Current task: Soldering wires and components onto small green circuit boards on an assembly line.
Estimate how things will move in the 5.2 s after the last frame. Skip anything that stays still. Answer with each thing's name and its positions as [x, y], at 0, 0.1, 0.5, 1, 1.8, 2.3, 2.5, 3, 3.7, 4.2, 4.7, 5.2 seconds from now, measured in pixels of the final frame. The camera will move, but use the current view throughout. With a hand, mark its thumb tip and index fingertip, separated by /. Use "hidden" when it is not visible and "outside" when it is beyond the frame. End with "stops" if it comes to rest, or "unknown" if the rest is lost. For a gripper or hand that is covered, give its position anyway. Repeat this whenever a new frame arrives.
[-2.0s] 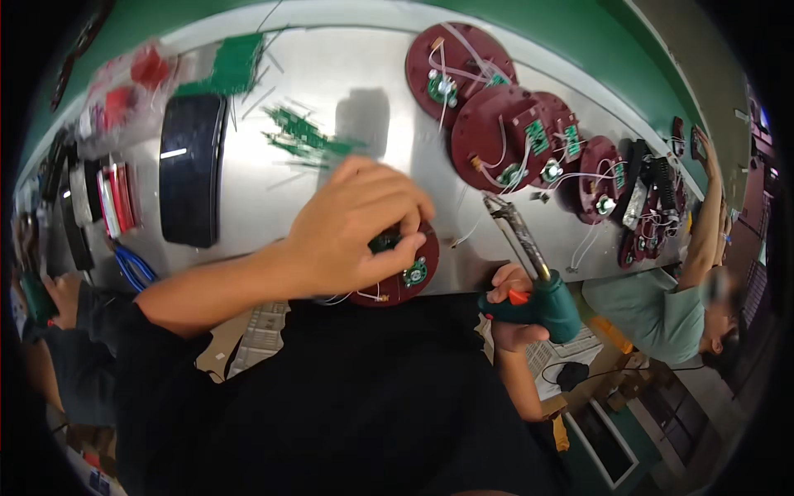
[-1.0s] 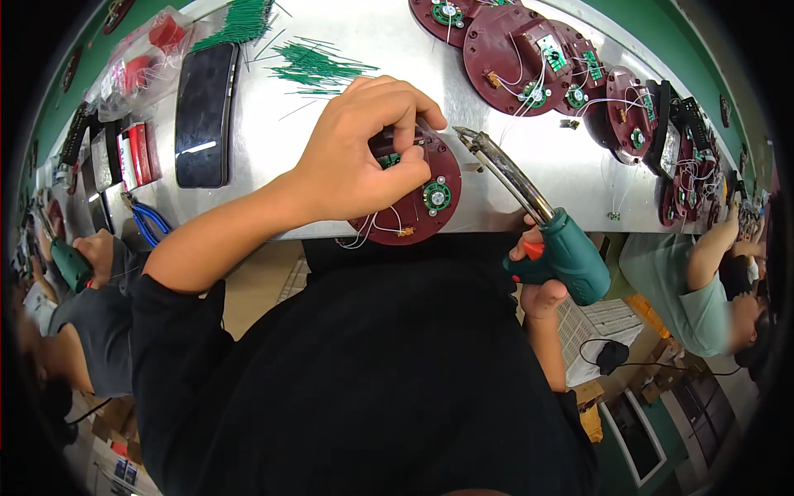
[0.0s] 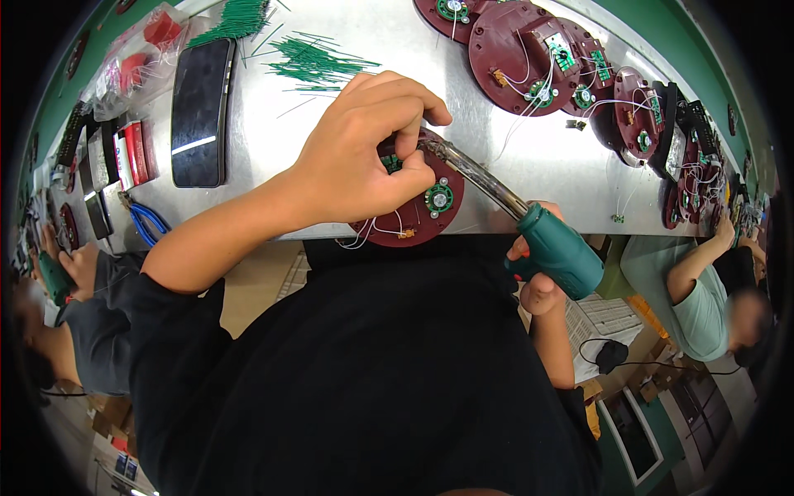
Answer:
green soldering gun: [547, 242] [547, 239] [597, 237] [595, 231] [585, 226] [588, 217] [595, 218] [586, 218] [603, 211] [634, 233] [647, 242] [595, 197]
maroon disc with circuit boards: [522, 58] [522, 58] [522, 58] [522, 58] [522, 58] [522, 58] [522, 58] [522, 58] [522, 58] [535, 57] [539, 107] [436, 158]
left hand: [411, 157]/[392, 150] [412, 157]/[393, 149] [414, 161]/[392, 150] [410, 158]/[388, 150] [392, 245]/[467, 148] outside [361, 376]/[453, 289] [370, 449]/[473, 419] [516, 477]/[512, 462] [528, 127]/[568, 27] [520, 174]/[594, 49] [458, 211]/[420, 104]
right hand: [534, 282]/[513, 245] [538, 281]/[514, 242] [605, 289]/[550, 225] [602, 281]/[550, 215] [594, 273]/[542, 215] [597, 266]/[547, 205] [602, 267]/[553, 208] [597, 266]/[545, 209] [613, 257]/[558, 204] [637, 275]/[596, 218] [648, 277]/[621, 227] [610, 244]/[553, 188]

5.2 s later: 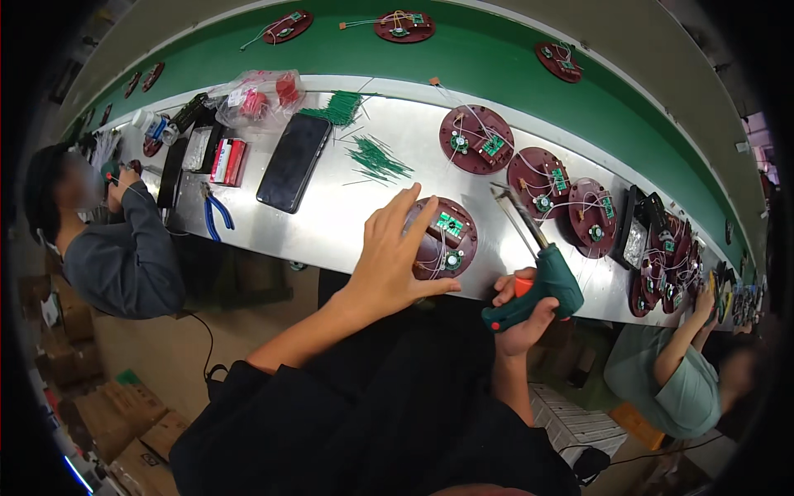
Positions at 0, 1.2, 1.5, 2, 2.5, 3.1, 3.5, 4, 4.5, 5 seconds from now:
green soldering gun: [551, 274] [538, 307] [522, 309] [520, 309] [527, 307] [542, 306] [546, 309] [547, 307] [531, 306] [524, 307]
maroon disc with circuit boards: [438, 238] [440, 234] [443, 237] [444, 238] [447, 238] [442, 236] [442, 238] [455, 234] [460, 237] [462, 235]
left hand: [447, 280]/[434, 197] [442, 223]/[438, 203] [448, 235]/[450, 207] [448, 235]/[454, 208] [447, 234]/[453, 210] [449, 229]/[456, 210] [462, 237]/[463, 225] [462, 238]/[455, 230] [456, 235]/[448, 231] [455, 235]/[449, 233]
right hand: [561, 306]/[521, 271] [529, 343]/[515, 296] [513, 339]/[501, 303] [511, 339]/[499, 310] [513, 336]/[505, 302] [534, 340]/[514, 302] [541, 341]/[522, 304] [543, 339]/[521, 301] [524, 337]/[509, 303] [513, 334]/[509, 300]

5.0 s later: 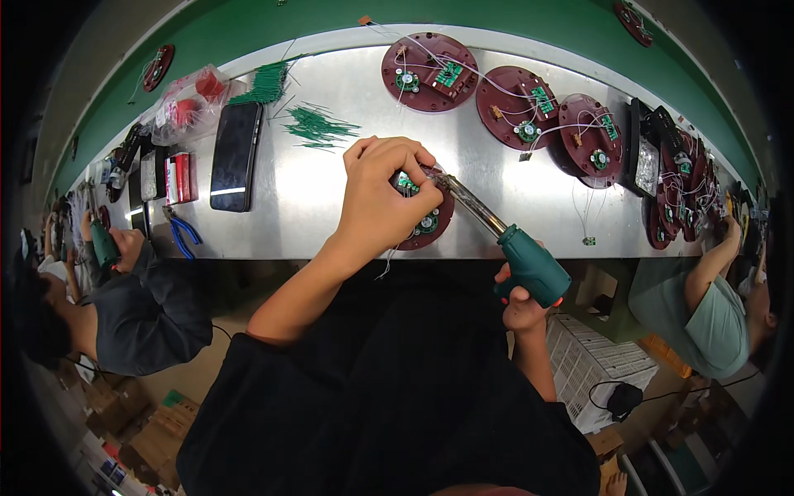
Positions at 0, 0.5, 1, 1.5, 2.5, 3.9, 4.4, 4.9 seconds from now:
green soldering gun: [525, 258] [539, 254] [541, 251] [539, 248] [555, 245] [553, 235] stops
maroon disc with circuit boards: [409, 206] [409, 206] [407, 205] [404, 217] outside stops
maroon disc with circuit boards: [203, 30] [203, 30] [203, 30] [203, 30] outside [415, 202] stops
maroon disc with circuit boards: [158, 67] [158, 67] [158, 67] [158, 67] [158, 67] [158, 67] [158, 67] [256, 11]
left hand: [426, 189]/[417, 189] [427, 187]/[415, 186] [427, 187]/[416, 184] [408, 263]/[429, 203] outside [312, 112]/[306, 106] [315, 104]/[311, 101] [257, 2]/outside
right hand: [514, 294]/[507, 249] [537, 297]/[515, 248] [536, 294]/[515, 246] [537, 288]/[517, 242] [556, 278]/[536, 230] [557, 271]/[532, 224] stops

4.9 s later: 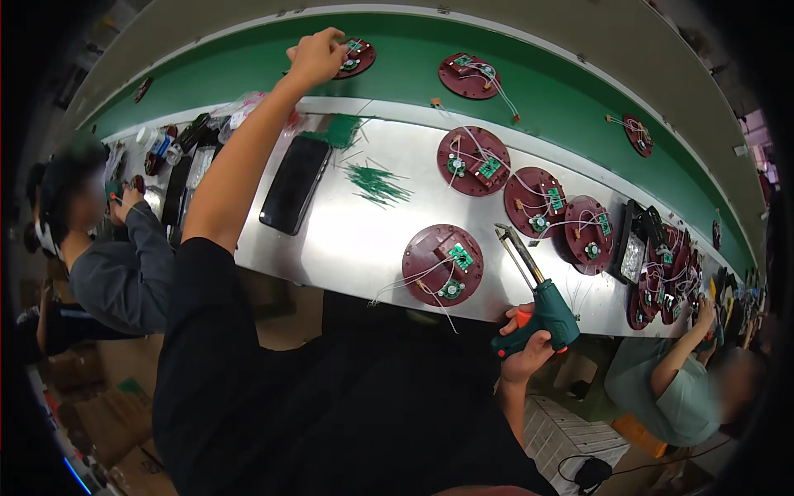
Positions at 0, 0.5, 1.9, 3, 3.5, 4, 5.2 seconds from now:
green soldering gun: [550, 309] [558, 320] [537, 334] [524, 337] [544, 338] [553, 327] hidden
maroon disc with circuit boards: [442, 265] [442, 265] [446, 264] [449, 267] [449, 268] [460, 269] [457, 282]
maroon disc with circuit boards: [347, 58] [406, 52] [500, 175] stops
left hand: [344, 47]/[341, 37] [411, 22]/[415, 24] [452, 258]/[453, 251] [459, 261]/[459, 255] [459, 263]/[458, 257] [467, 270]/[464, 263] [484, 268]/[475, 266]
right hand: [550, 336]/[530, 302] [555, 349]/[537, 312] [524, 365]/[517, 325] [512, 361]/[503, 343] [533, 368]/[524, 327] [553, 359]/[527, 315] [573, 329]/[549, 295]

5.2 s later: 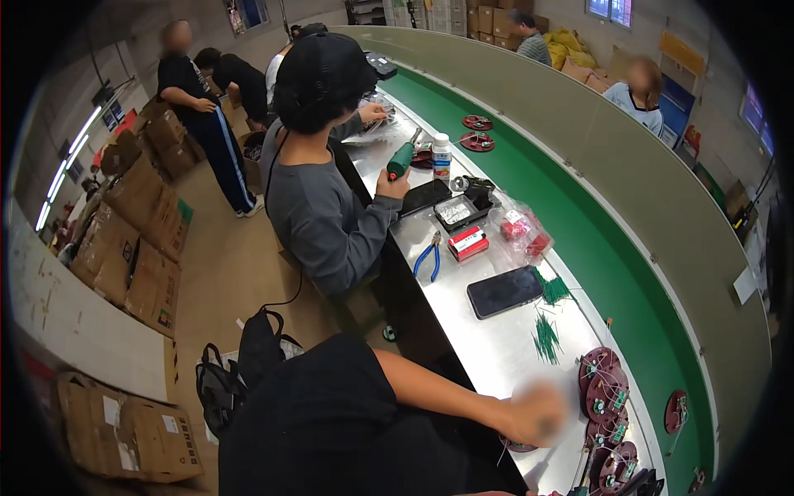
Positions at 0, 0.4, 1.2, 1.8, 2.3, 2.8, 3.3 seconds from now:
maroon disc with circuit boards: [524, 434] [534, 418] [534, 424] stops
right hand: outside/[557, 490] outside outside/[524, 493] outside/[520, 494] outside outside outside

